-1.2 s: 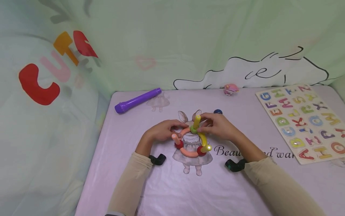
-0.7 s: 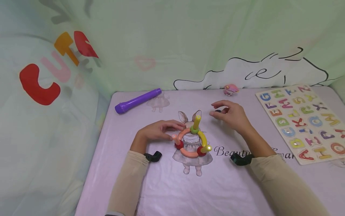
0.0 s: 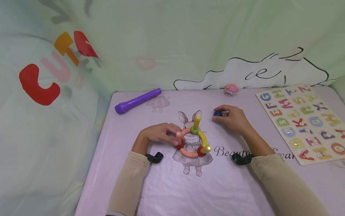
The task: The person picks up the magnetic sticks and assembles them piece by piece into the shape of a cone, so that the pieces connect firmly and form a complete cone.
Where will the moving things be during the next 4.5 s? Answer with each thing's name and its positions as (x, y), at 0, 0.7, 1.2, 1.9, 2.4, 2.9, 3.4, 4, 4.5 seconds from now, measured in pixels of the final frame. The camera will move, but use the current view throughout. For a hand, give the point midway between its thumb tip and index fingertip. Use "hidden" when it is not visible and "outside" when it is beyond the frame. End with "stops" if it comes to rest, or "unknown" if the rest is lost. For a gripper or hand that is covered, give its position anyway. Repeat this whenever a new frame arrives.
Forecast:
blue magnetic ball: (218, 114) (207, 111) (193, 121) (187, 126) stops
right hand: (221, 114) (212, 110) (199, 122) (193, 127) (202, 114) (200, 123) (198, 131) stops

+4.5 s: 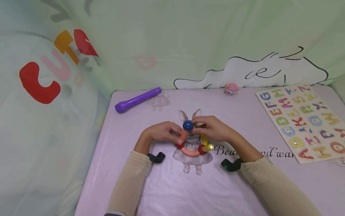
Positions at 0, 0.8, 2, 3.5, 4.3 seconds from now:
blue magnetic ball: (188, 125) (197, 116) (196, 121) (199, 118) (201, 117)
ring-based magnetic stick assembly: (193, 140) (194, 135) (195, 136) (197, 131) (198, 131)
left hand: (191, 141) (191, 134) (201, 141) (195, 132) (195, 132)
right hand: (198, 130) (208, 129) (209, 131) (214, 134) (216, 134)

